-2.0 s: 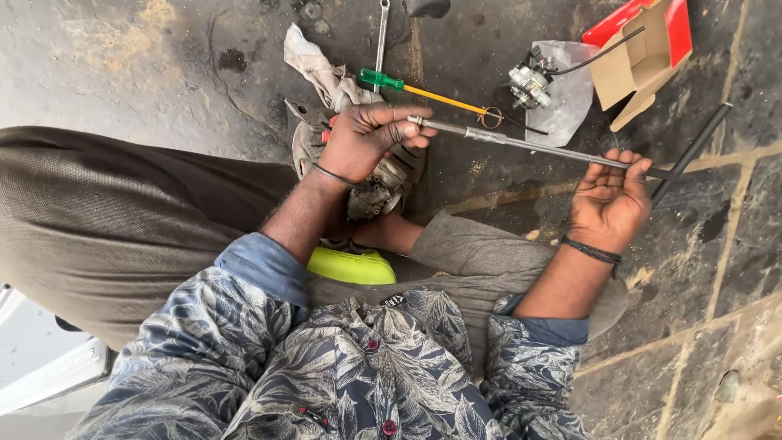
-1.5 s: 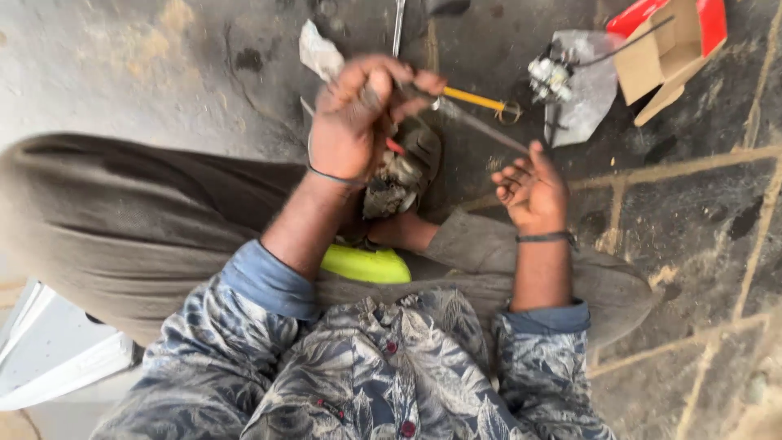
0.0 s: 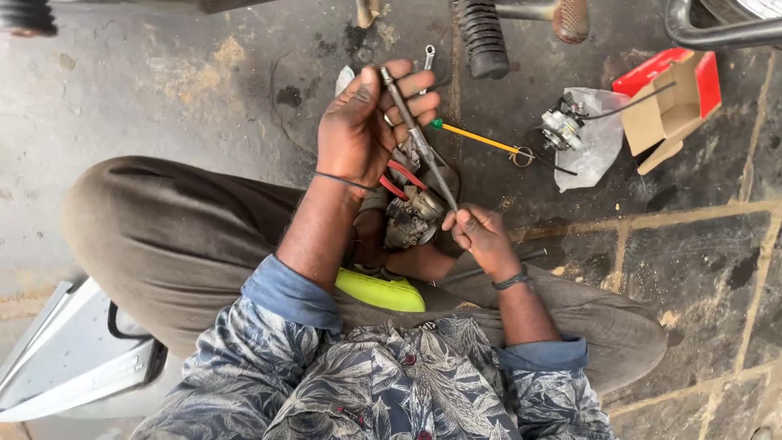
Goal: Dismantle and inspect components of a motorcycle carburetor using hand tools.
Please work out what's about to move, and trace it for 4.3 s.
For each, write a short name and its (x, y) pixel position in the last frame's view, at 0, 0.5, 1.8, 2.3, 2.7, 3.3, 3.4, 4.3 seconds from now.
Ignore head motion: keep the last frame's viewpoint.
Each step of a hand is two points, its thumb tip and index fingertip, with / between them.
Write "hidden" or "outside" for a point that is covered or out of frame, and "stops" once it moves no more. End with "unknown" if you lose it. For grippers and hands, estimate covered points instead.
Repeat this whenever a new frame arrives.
T-handle socket wrench: (445, 189) (529, 263) (554, 289) (555, 273) (550, 254) (534, 197) (547, 205) (553, 216)
short metal socket bit: (397, 98) (412, 140) (435, 223) (443, 225) (432, 195) (412, 144) hidden hidden
left hand: (359, 71)/(403, 65) (385, 106)/(398, 108) (404, 208)/(417, 212) (430, 211)/(435, 202) (432, 216)/(438, 212) (415, 149)/(421, 137) (415, 161)/(427, 140) (408, 211)/(409, 207)
right hand: (463, 213)/(450, 226) (591, 342)/(546, 281) (624, 327)/(631, 325) (627, 325)/(634, 325) (612, 290)/(623, 296) (578, 231)/(586, 224) (597, 241)/(607, 232) (580, 244)/(590, 239)

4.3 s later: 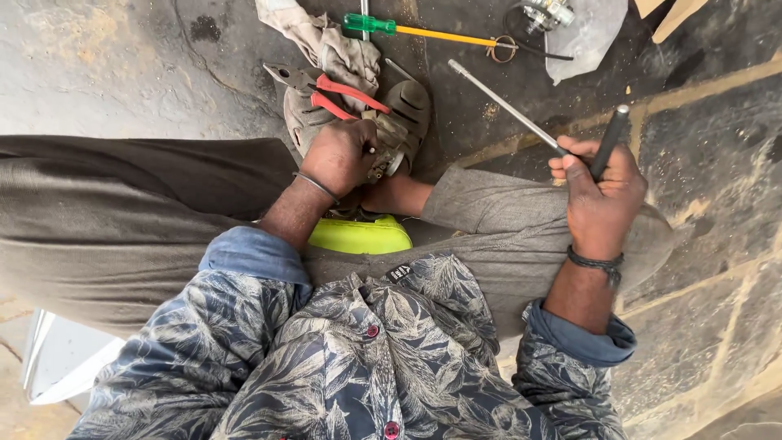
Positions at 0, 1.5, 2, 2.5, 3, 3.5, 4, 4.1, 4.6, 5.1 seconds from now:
T-handle socket wrench: (532, 126) (514, 136) (512, 133) (505, 120) (446, 84) stops
short metal socket bit: hidden hidden hidden hidden hidden hidden (411, 164) (400, 142) (412, 160) (412, 166)
dirty old carburetor: (384, 152) (386, 138) (383, 140) (390, 137) (390, 143) (385, 139) (392, 172) (392, 165) stops
left hand: (370, 151)/(369, 146) (371, 161)/(367, 158) (372, 162)/(351, 161) (388, 170)/(358, 146) (359, 165)/(358, 151) (359, 123)/(365, 114) (405, 141)/(384, 120) (397, 129)/(373, 118) (409, 133)/(397, 112) (405, 141)/(399, 116)
right hand: (568, 154)/(578, 145) (545, 155)/(550, 145) (545, 157)/(550, 144) (533, 141)/(535, 130) (494, 99)/(500, 85) (362, 178)/(370, 152) (419, 163)/(411, 153) (412, 155)/(405, 148) (420, 165)/(421, 155) (421, 172)/(420, 163)

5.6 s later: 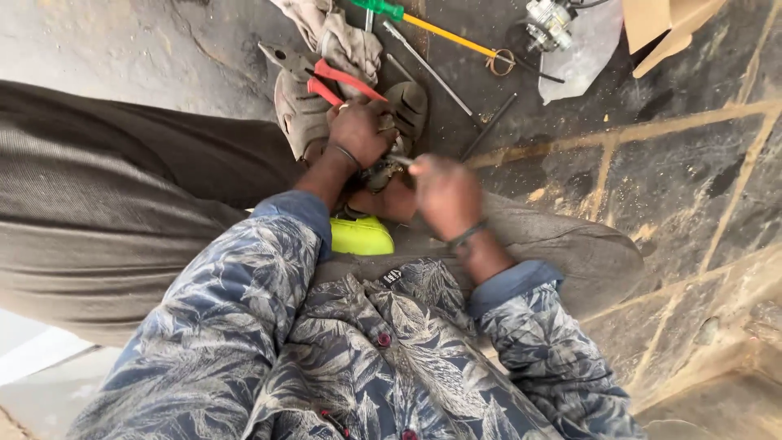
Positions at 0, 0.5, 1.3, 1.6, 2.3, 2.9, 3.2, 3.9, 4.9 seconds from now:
short metal socket bit: (403, 160) (396, 168) (406, 164) (394, 172) (406, 154) (398, 152) (400, 162) (409, 145) (421, 151)
dirty old carburetor: (385, 161) (383, 163) (389, 163) (387, 162) (383, 132) (378, 139) (377, 137) (383, 136) (381, 156)
left hand: (394, 136)/(391, 110) (395, 133)/(392, 110) (394, 139)/(390, 109) (397, 143)/(393, 113) (403, 112)/(396, 86) (399, 108)/(394, 85) (397, 105)/(393, 90) (403, 110)/(396, 85) (409, 131)/(412, 123)
right hand: (415, 171)/(416, 166) (409, 174)/(418, 181) (411, 173)/(426, 180) (397, 177)/(410, 187) (405, 169)/(408, 169) (405, 157)/(409, 173) (402, 158)/(410, 166) (414, 153)/(419, 154) (421, 154)/(423, 141)

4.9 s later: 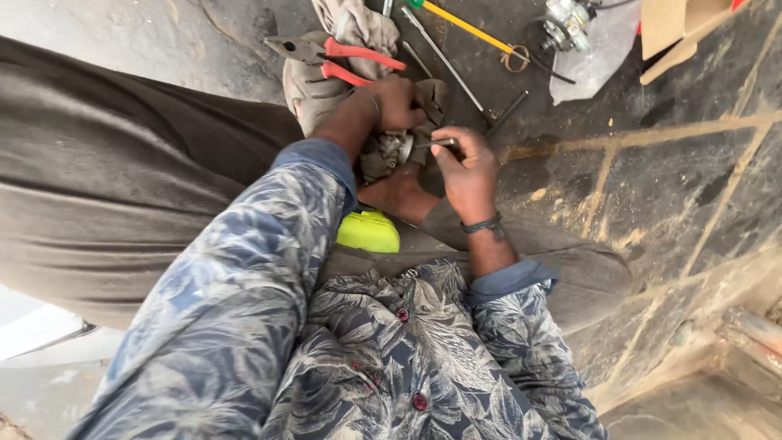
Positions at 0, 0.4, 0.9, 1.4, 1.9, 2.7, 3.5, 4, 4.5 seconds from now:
short metal socket bit: (437, 143) (426, 144) (415, 120) (412, 114) (408, 116) (407, 126) (411, 128) (411, 128) hidden
red-handled pliers: (332, 57) (332, 57) (332, 57) (332, 57) (332, 57) (448, 52) (459, 115) (538, 114) (418, 153)
left hand: (422, 122)/(424, 114) (419, 123)/(404, 97) (402, 109)/(407, 94) (400, 114)/(395, 91) (411, 127)/(404, 114) (410, 134)/(408, 117) (409, 136)/(412, 122) stops
right hand: (437, 146)/(439, 133) (428, 149)/(429, 135) (412, 127)/(418, 108) (405, 120)/(414, 102) (413, 122)/(417, 110) (463, 80)/(459, 37) (452, 150)/(456, 107) (456, 142)/(459, 113) (489, 155)/(507, 137)

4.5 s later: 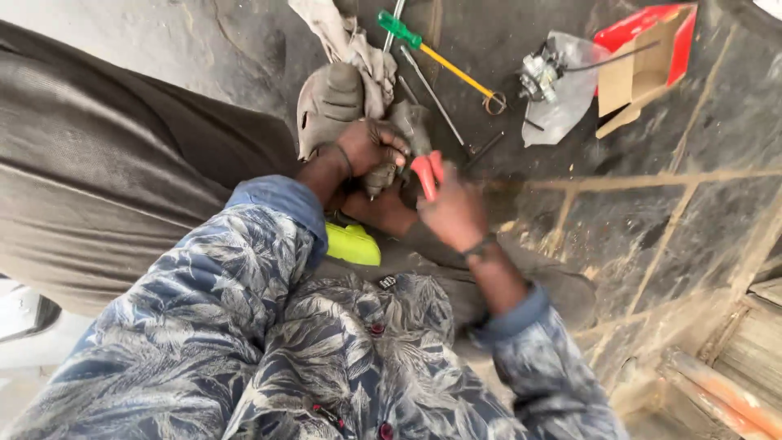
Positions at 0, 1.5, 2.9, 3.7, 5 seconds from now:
T-handle socket wrench: (442, 110) (442, 110) (442, 110) (472, 119) (441, 113)
red-handled pliers: (424, 159) (576, 136) (464, 126) (435, 145) (435, 145)
left hand: (401, 153)/(404, 143) (399, 160)/(402, 153) (401, 157)/(404, 146) (378, 172)/(408, 138) (397, 169)/(407, 146)
right hand: (481, 171)/(496, 156) (486, 179)/(545, 135) (458, 161)/(483, 124) (496, 171)/(499, 162) (509, 40)/(541, 6)

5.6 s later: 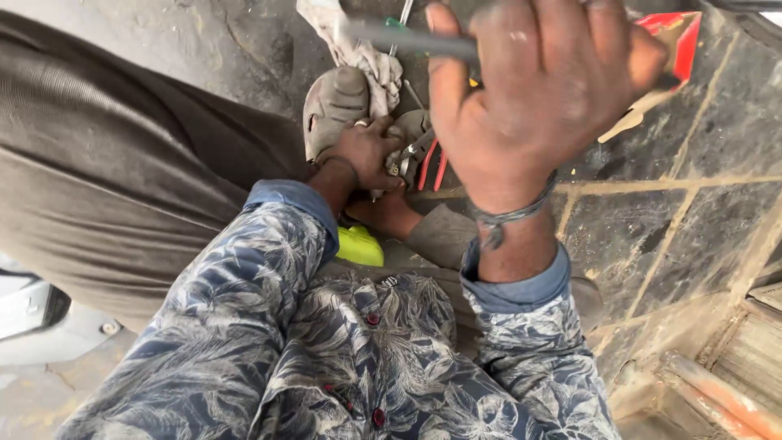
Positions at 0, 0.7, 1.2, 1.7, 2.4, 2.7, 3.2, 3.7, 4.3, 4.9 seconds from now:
T-handle socket wrench: (470, 79) (510, 104) (495, 80) (464, 111) (432, 57) (475, 116) (505, 126) (483, 127) (463, 117) (463, 117)
short metal socket bit: (415, 150) (444, 159) (431, 156) (422, 153) (415, 130) hidden hidden hidden hidden hidden
dirty old carburetor: (393, 166) (392, 172) (387, 192) (397, 162) (400, 164) (401, 164) (403, 164) stops
left hand: (395, 188)/(401, 143) (396, 184)/(408, 135) (460, 114)/(463, 94) (407, 194)/(412, 122) (409, 168)/(393, 135) (397, 165)/(397, 141) (406, 173)/(394, 139) (402, 195)/(403, 138) (409, 177)/(397, 136) (405, 178)/(405, 136)
right hand: (461, 6)/outside outside (410, 95)/(423, 61) (565, 46)/(493, 37) outside (439, 90)/(427, 93) (639, 69)/(559, 96) (502, 104)/(491, 105) (399, 144)/(401, 133) (409, 150)/(409, 146)

